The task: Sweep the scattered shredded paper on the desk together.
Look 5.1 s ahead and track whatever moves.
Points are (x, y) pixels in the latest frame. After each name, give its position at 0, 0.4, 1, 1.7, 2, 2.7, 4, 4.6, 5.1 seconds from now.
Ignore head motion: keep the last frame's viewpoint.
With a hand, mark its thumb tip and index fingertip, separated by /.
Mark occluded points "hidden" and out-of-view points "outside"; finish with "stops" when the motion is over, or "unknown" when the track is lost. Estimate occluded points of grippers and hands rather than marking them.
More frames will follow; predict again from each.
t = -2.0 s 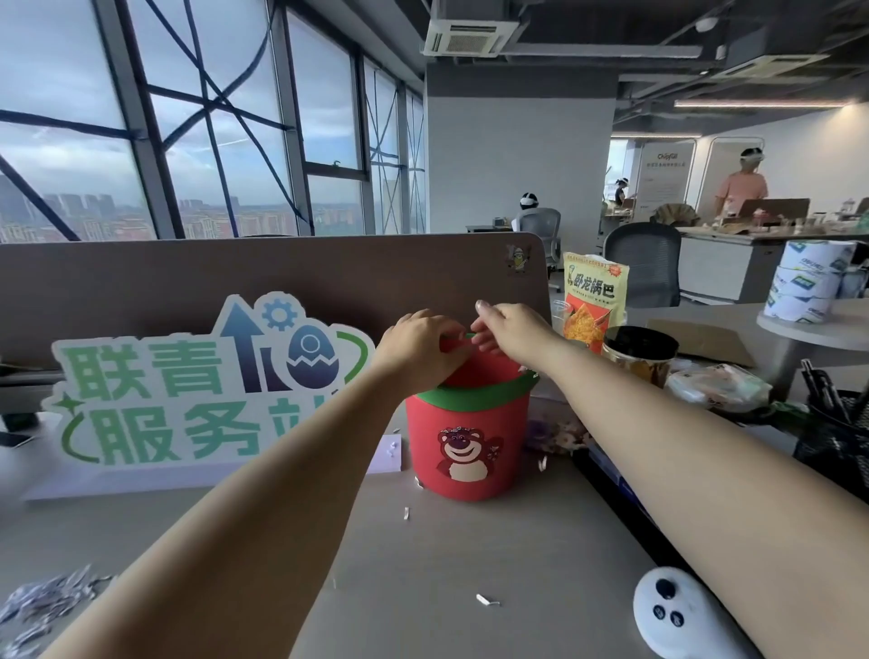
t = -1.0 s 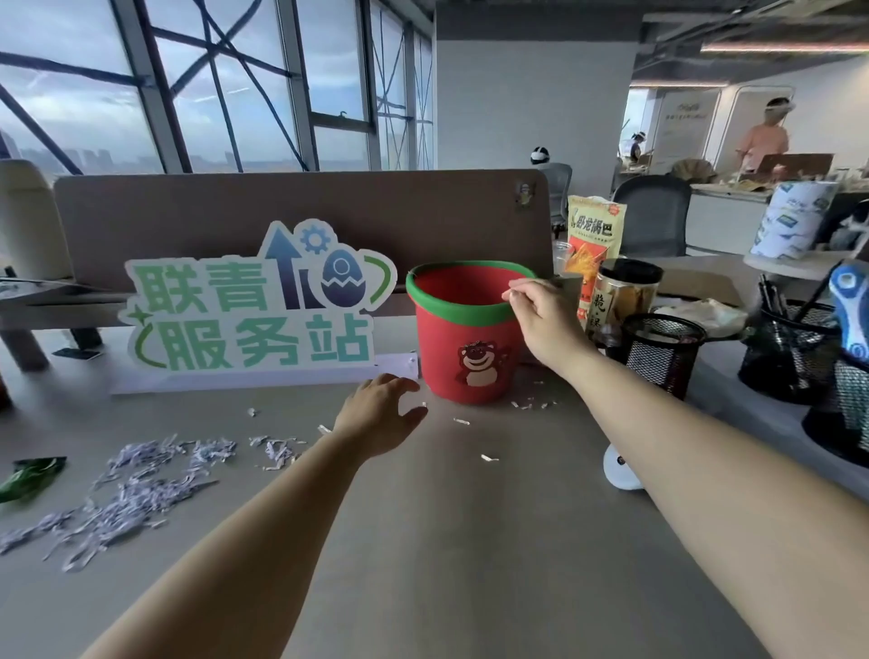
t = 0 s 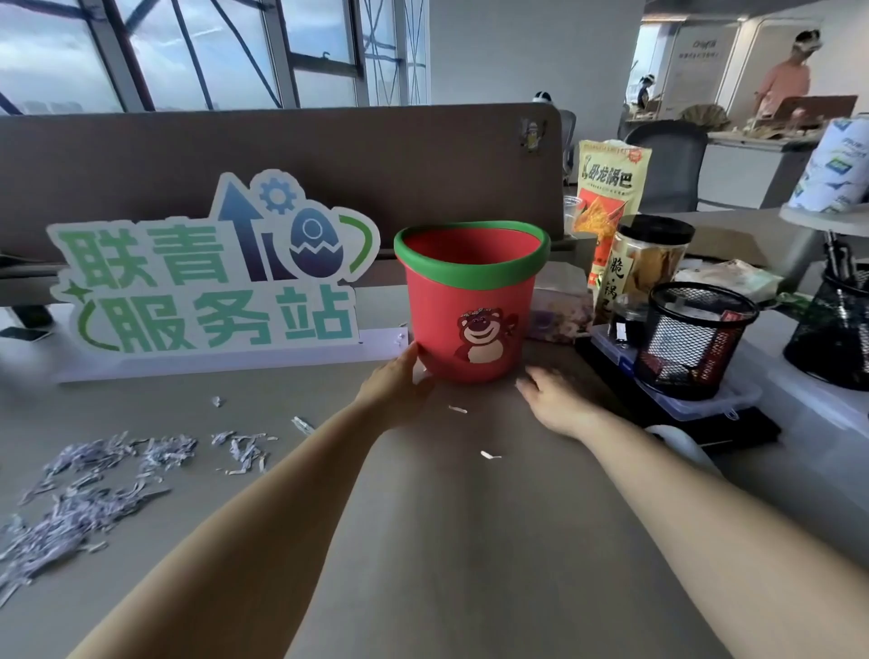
left hand: (432, 377)/(422, 344) (434, 408)/(424, 383) (362, 390)/(364, 367) (341, 382)/(326, 346) (327, 380)/(322, 355) stops
right hand: (518, 377)/(525, 361) (477, 414)/(464, 401) (377, 391)/(391, 357) (355, 348)/(390, 324) (358, 360)/(395, 343) (350, 324)/(382, 308) (363, 329)/(410, 320) (385, 322)/(409, 323) (379, 349)/(420, 342)

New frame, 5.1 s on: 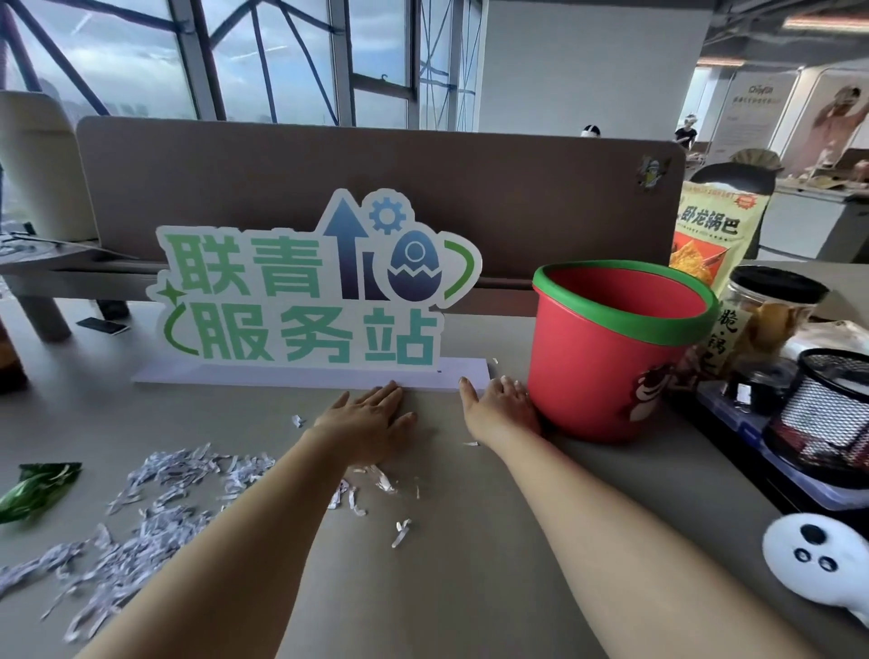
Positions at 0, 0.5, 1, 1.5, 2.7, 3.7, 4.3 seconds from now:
shredded white paper: (152, 533) (152, 533) (152, 533) (152, 533) (152, 533) (152, 533) (169, 521)
left hand: (411, 412)/(400, 382) (415, 434)/(409, 401) (421, 430)/(407, 399) (425, 451)/(400, 412) (387, 547)/(353, 473) outside (136, 621)/(10, 558)
right hand: (464, 382)/(501, 378) (453, 361)/(490, 356) (459, 371)/(499, 371) (448, 427)/(473, 401) (436, 473)/(483, 415) (255, 623)/(295, 513) (219, 579)/(302, 442)

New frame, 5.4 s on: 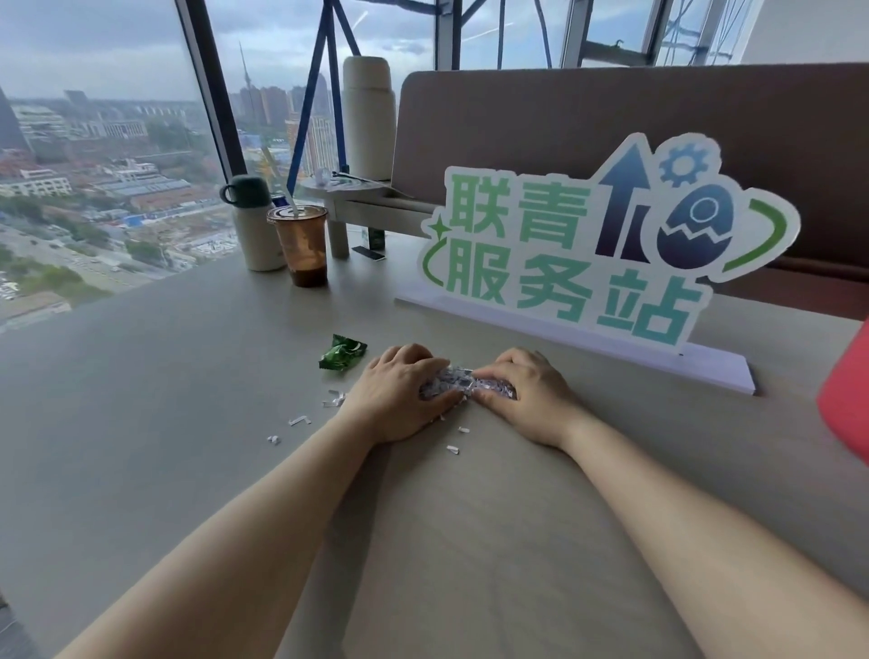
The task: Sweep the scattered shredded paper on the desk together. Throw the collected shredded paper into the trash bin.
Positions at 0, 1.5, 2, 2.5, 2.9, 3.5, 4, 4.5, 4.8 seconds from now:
shredded white paper: (462, 383) (530, 357) (729, 316) outside outside outside hidden hidden hidden
left hand: (461, 389)/(450, 358) (538, 362)/(514, 361) (746, 324)/(701, 322) outside outside outside outside outside outside
right hand: (476, 389)/(475, 374) (587, 358)/(585, 363) (817, 318)/(810, 325) outside outside outside outside outside outside

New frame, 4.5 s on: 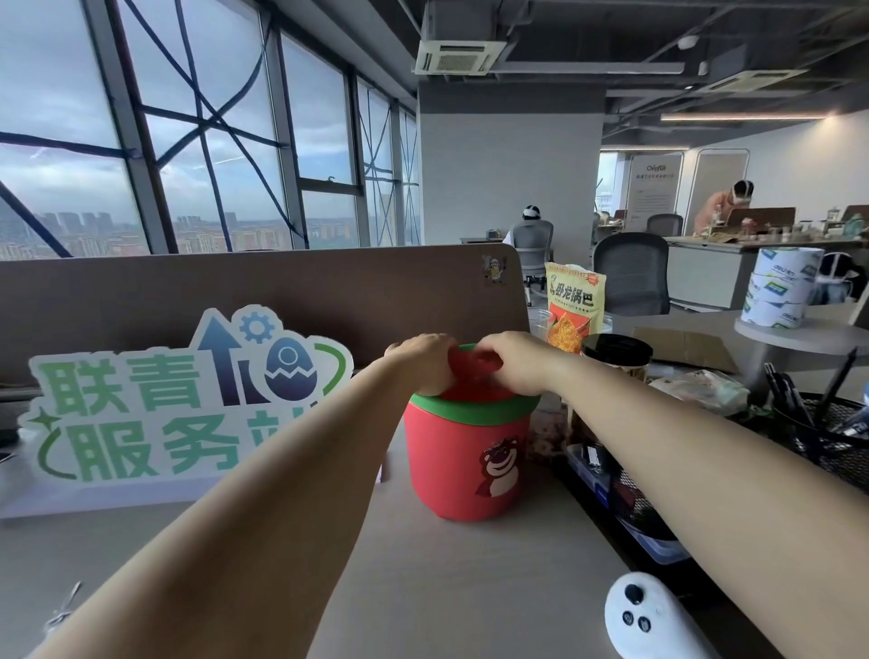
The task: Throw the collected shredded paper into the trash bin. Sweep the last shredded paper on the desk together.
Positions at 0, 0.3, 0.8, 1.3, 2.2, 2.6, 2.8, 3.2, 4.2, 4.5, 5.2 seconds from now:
shredded white paper: hidden hidden outside outside (28, 658) (50, 648) (59, 644) (43, 652) outside outside outside
left hand: (455, 368)/(457, 359) (444, 370)/(447, 357) (230, 485)/(238, 429) outside outside outside outside outside outside outside outside
right hand: (475, 374)/(469, 364) (463, 374)/(462, 349) (298, 466)/(310, 428) outside/(247, 582) outside/(100, 537) outside/(53, 561) (26, 584)/(130, 506) outside/(14, 598) outside outside (69, 656)/(90, 652)

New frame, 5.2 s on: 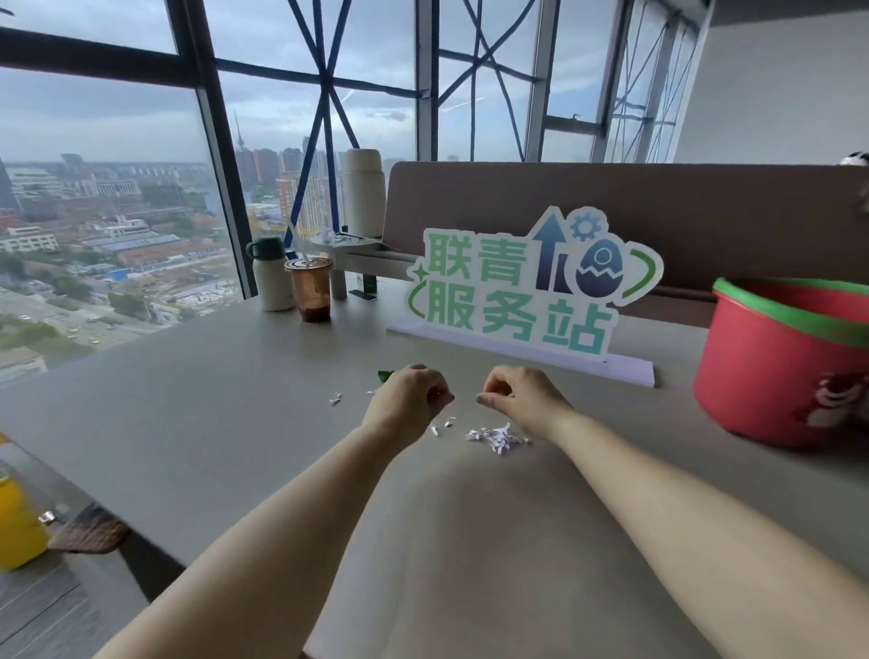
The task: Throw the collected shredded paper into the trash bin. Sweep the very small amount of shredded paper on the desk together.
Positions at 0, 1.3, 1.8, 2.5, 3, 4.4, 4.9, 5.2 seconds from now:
shredded white paper: (462, 399) (836, 268) (827, 279) (621, 377) (493, 438) (406, 425) (403, 430) (410, 430)
green packaging bag: (386, 375) (386, 375) (386, 375) (386, 375) (386, 375) (386, 375) (392, 388) (403, 391)
left hand: (451, 390)/(445, 390) (806, 253)/(803, 255) (785, 265)/(797, 272) (739, 279)/(752, 280) (650, 460)/(642, 428) (381, 412)/(342, 379) (392, 411)/(369, 376) (396, 422)/(375, 384)
right hand: (477, 395)/(485, 399) (814, 268)/(832, 273) (824, 265)/(813, 292) outside (732, 469)/(736, 444) (390, 426)/(417, 376) (392, 400)/(391, 372) (405, 403)/(403, 384)

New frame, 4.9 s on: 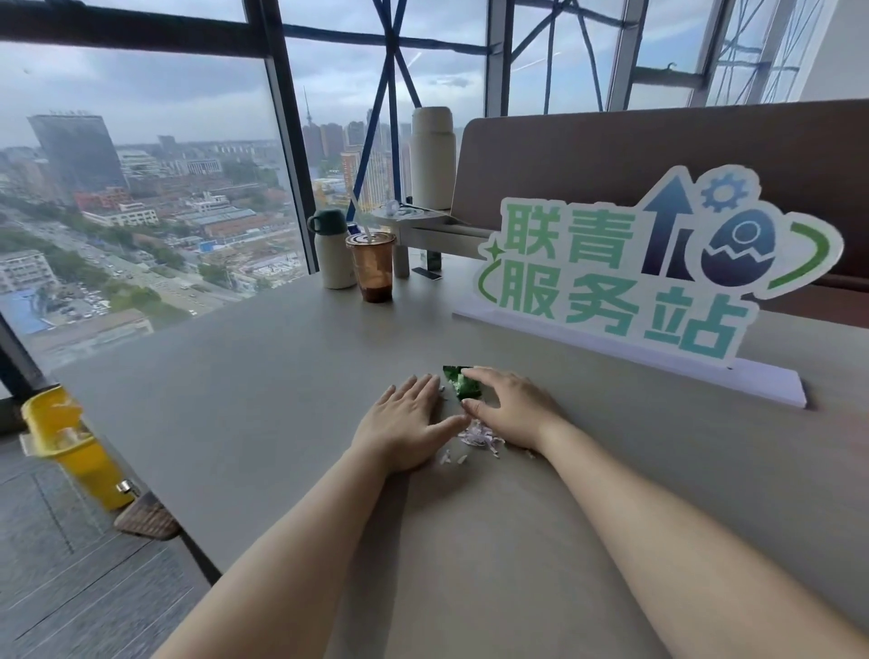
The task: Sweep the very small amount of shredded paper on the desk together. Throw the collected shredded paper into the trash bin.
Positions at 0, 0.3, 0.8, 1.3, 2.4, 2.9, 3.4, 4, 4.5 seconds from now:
shredded white paper: (475, 436) (484, 438) (491, 439) (496, 434) (515, 418) (654, 362) outside outside hidden
green packaging bag: (462, 382) (474, 387) (522, 416) (527, 424) (577, 392) (742, 330) outside outside hidden
left hand: (464, 414)/(438, 370) (469, 428)/(444, 379) (507, 452)/(486, 405) (499, 439)/(497, 428) (524, 416)/(518, 415) (674, 367)/(661, 366) outside outside outside
right hand: (464, 400)/(463, 366) (479, 405)/(477, 382) (533, 444)/(530, 416) (511, 449)/(522, 420) (567, 407)/(580, 413) (736, 354)/(774, 374) outside outside outside

